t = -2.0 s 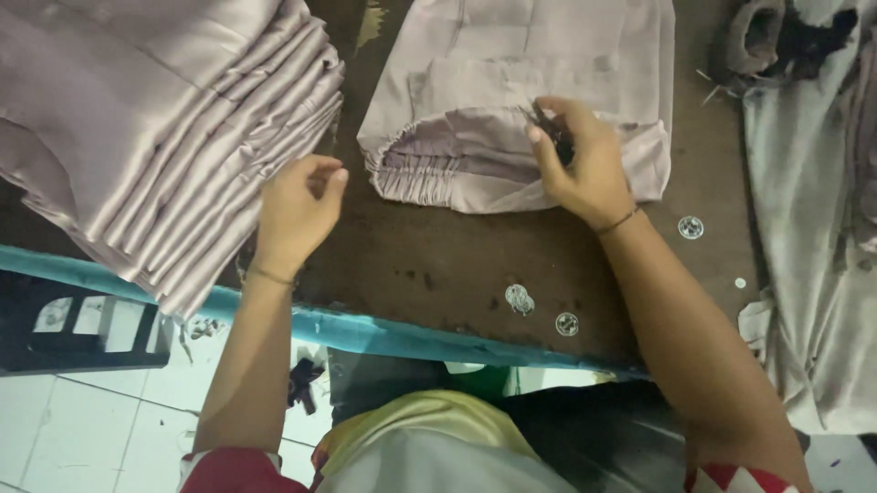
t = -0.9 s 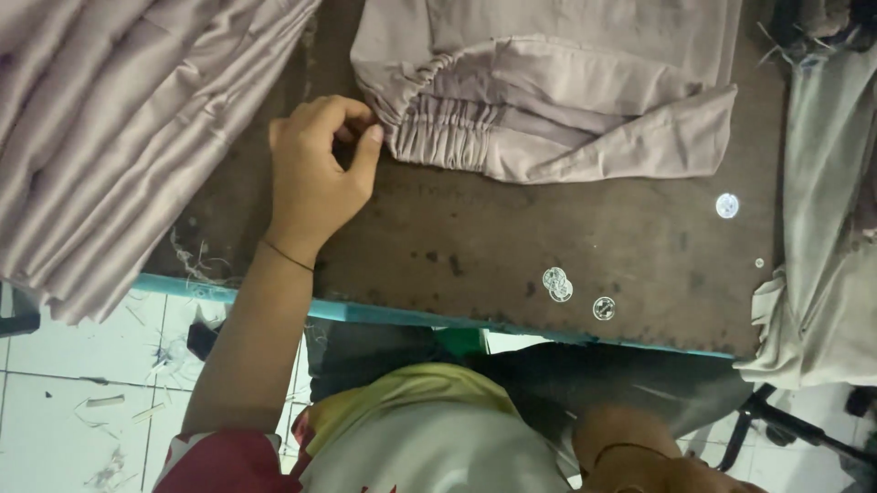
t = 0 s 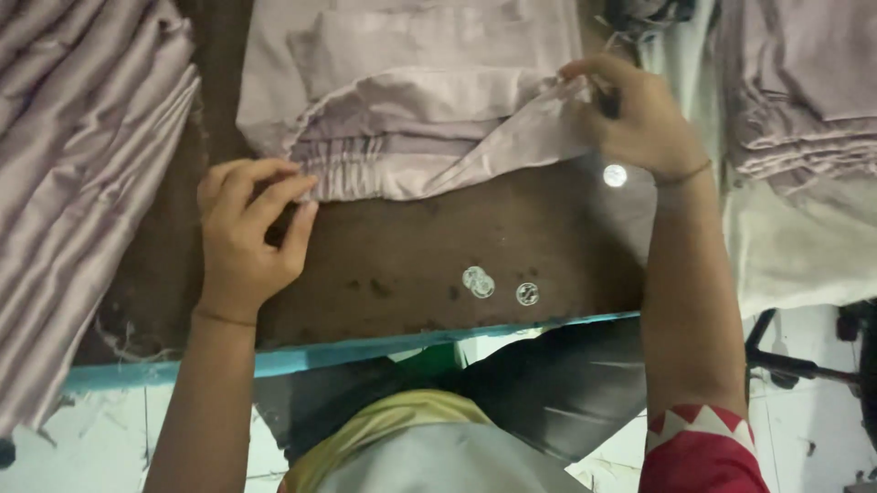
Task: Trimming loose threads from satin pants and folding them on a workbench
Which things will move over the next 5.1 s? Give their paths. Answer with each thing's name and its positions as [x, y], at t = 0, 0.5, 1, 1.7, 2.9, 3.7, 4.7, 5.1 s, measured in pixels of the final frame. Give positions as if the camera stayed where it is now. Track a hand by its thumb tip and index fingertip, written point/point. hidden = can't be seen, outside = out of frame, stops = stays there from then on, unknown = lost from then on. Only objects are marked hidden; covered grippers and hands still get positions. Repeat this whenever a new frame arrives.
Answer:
mauve satin pants: [418, 68] [421, 77] [426, 62] [437, 3] outside [433, 12] [437, 3] [444, 5]
thread snips with blue loop: [600, 93] [628, 176] [607, 184] [611, 82] [583, 58] [534, 121] stops
left hand: [309, 196]/[311, 183] [319, 201]/[320, 189] [299, 197]/[304, 175] [297, 99]/[286, 82] [504, 124]/[508, 122] [500, 101]/[495, 102] stops
right hand: [581, 104]/[568, 77] [619, 185]/[606, 185] [603, 196]/[604, 172] [580, 102]/[577, 83] [586, 33]/[545, 27] [517, 133]/[517, 111] [515, 143]/[518, 120] [513, 141]/[516, 122]

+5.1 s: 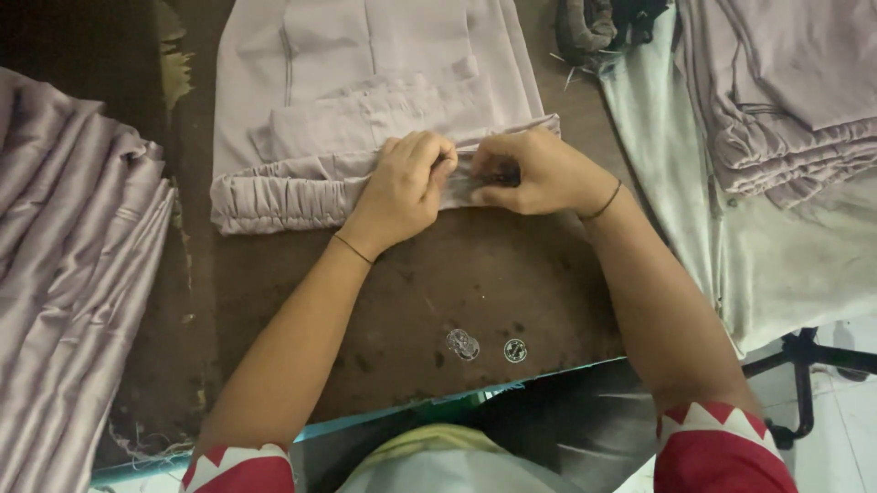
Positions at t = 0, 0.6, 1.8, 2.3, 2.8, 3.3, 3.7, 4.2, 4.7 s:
mauve satin pants: [381, 82] [378, 87] [361, 64] [354, 67] [347, 68] [342, 66] [315, 82] [303, 114] [275, 129]
thread snips with blue loop: [496, 174] [494, 175] [503, 146] [492, 152] [490, 152] [476, 161] [484, 149] [495, 129] [493, 131]
left hand: [455, 164]/[450, 165] [457, 162]/[451, 164] [453, 150]/[448, 139] [442, 144]/[446, 135] [446, 138]/[444, 137] [442, 139]/[441, 136] [425, 133]/[431, 129] [199, 240]/[196, 253] [232, 196]/[221, 198]
right hand: [474, 197]/[475, 177] [478, 195]/[475, 180] [475, 161]/[466, 128] [479, 166]/[478, 136] [475, 169]/[476, 150] [463, 174]/[462, 152] [466, 162]/[468, 133] [477, 129]/[482, 96] [471, 127]/[479, 93]

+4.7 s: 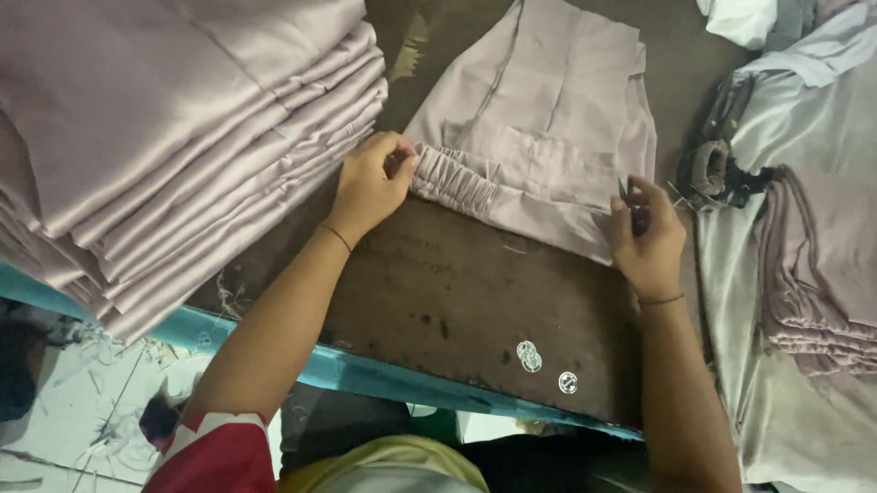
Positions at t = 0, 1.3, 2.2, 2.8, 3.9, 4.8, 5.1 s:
mauve satin pants: [541, 126] [551, 134] [547, 155] [541, 170] [531, 174] [531, 174] [542, 178]
thread snips with blue loop: [633, 207] [645, 220] [710, 251] [689, 249] [677, 222] [676, 226] [653, 202]
left hand: [419, 157]/[414, 154] [420, 197]/[435, 134] [432, 180]/[409, 206] [449, 195]/[435, 195] [537, 258]/[552, 253] [395, 316]/[416, 320] [490, 145]/[481, 112]
right hand: [619, 197]/[636, 177] [612, 227]/[626, 210] [679, 243]/[672, 265] [649, 256]/[659, 269] [661, 220]/[677, 238] [663, 226]/[663, 221] [630, 192]/[642, 176]

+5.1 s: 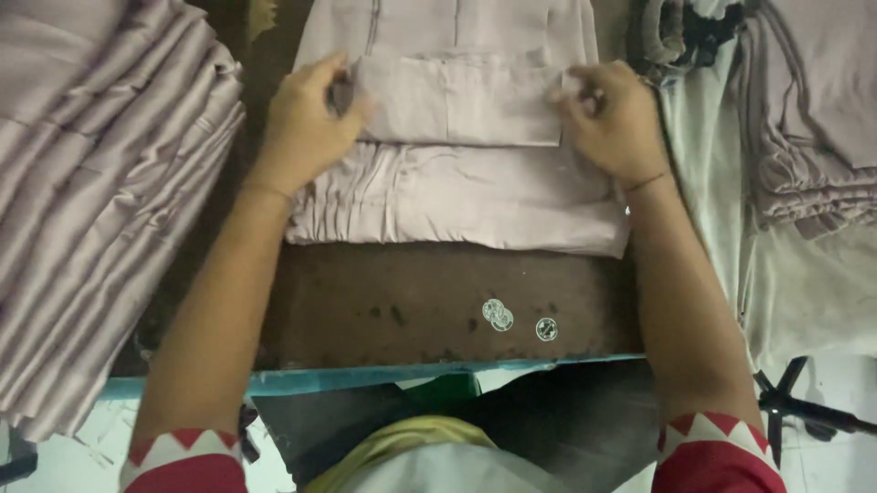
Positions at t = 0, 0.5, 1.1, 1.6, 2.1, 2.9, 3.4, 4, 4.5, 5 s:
mauve satin pants: [459, 110] [448, 95] [444, 120] [443, 124] [445, 123] [448, 124] [447, 125] [442, 123] [446, 117] [449, 122]
thread snips with blue loop: [592, 97] [613, 128] [566, 168] [596, 140] [544, 185] [554, 147] [555, 143] [555, 142] [568, 142] [571, 168]
left hand: [372, 96]/[352, 56] [378, 169]/[389, 145] [384, 189]/[386, 179] [380, 141]/[378, 154] [409, 173]/[401, 174] [446, 176]/[432, 169] [409, 132]/[410, 133] [169, 259]/[154, 252] [149, 371]/[134, 360] [374, 171]/[374, 158]
right hand: [561, 95]/[573, 70] [575, 145]/[577, 139] [545, 215]/[546, 176] [570, 155]/[574, 146] [521, 210]/[525, 191] [537, 148]/[547, 146] [533, 144]/[552, 147] [531, 143]/[550, 148] [535, 155]/[554, 146] [562, 187]/[546, 163]

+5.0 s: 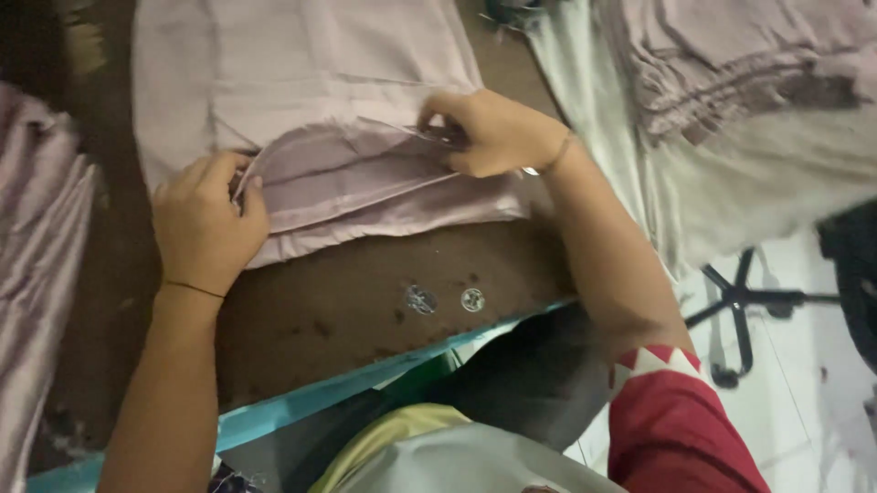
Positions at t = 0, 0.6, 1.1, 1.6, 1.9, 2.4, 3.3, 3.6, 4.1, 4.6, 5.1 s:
mauve satin pants: [322, 116] [320, 102] [310, 110] [309, 97] [323, 102] [343, 134] [295, 132] [322, 182] [313, 191] [330, 191] [348, 182]
thread snips with blue loop: [449, 134] [470, 80] [484, 138] [512, 107] [534, 186] [513, 122] outside [457, 25] [466, 137] [376, 103] [449, 53]
left hand: [253, 186]/[248, 173] [226, 145]/[214, 103] [236, 215]/[225, 195] [232, 289]/[196, 224] [219, 320]/[210, 300] outside outside [246, 284]/[257, 268] [337, 272]/[318, 196] [390, 287]/[386, 226] [266, 142]/[251, 99]
right hand: [447, 156]/[425, 135] [445, 93]/[447, 74] [466, 167]/[455, 164] [478, 130]/[508, 110] [517, 208]/[521, 191] outside outside [441, 222]/[459, 240] [412, 128]/[463, 147] [383, 112]/[379, 91] [440, 70]/[467, 67]

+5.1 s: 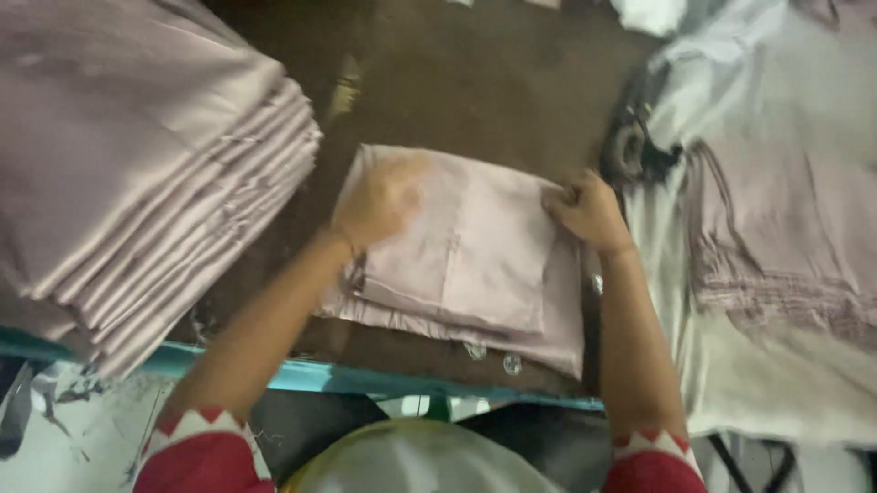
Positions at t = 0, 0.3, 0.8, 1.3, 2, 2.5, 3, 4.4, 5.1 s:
mauve satin pants: [459, 249] [458, 258] [459, 222] [466, 218] [440, 247] [166, 97] [111, 118] hidden hidden
thread snips with blue loop: [565, 196] hidden hidden hidden [582, 223] [398, 44] [282, 89] [805, 292] hidden
mauve satin pants: [789, 219] [789, 219] [789, 219] [789, 219] [789, 219] [789, 219] [789, 219] [802, 241] [795, 237]
left hand: [427, 204]/[433, 177] [404, 177]/[406, 155] [571, 158]/[571, 171] [416, 221]/[373, 196] [380, 245]/[378, 217] unknown
right hand: [553, 204]/[574, 209] [563, 208]/[579, 211] [490, 357]/[489, 359] [576, 196]/[594, 214] [549, 207]/[591, 221] outside [231, 61]/[244, 68] [765, 270]/[796, 272] [789, 242]/[779, 244]

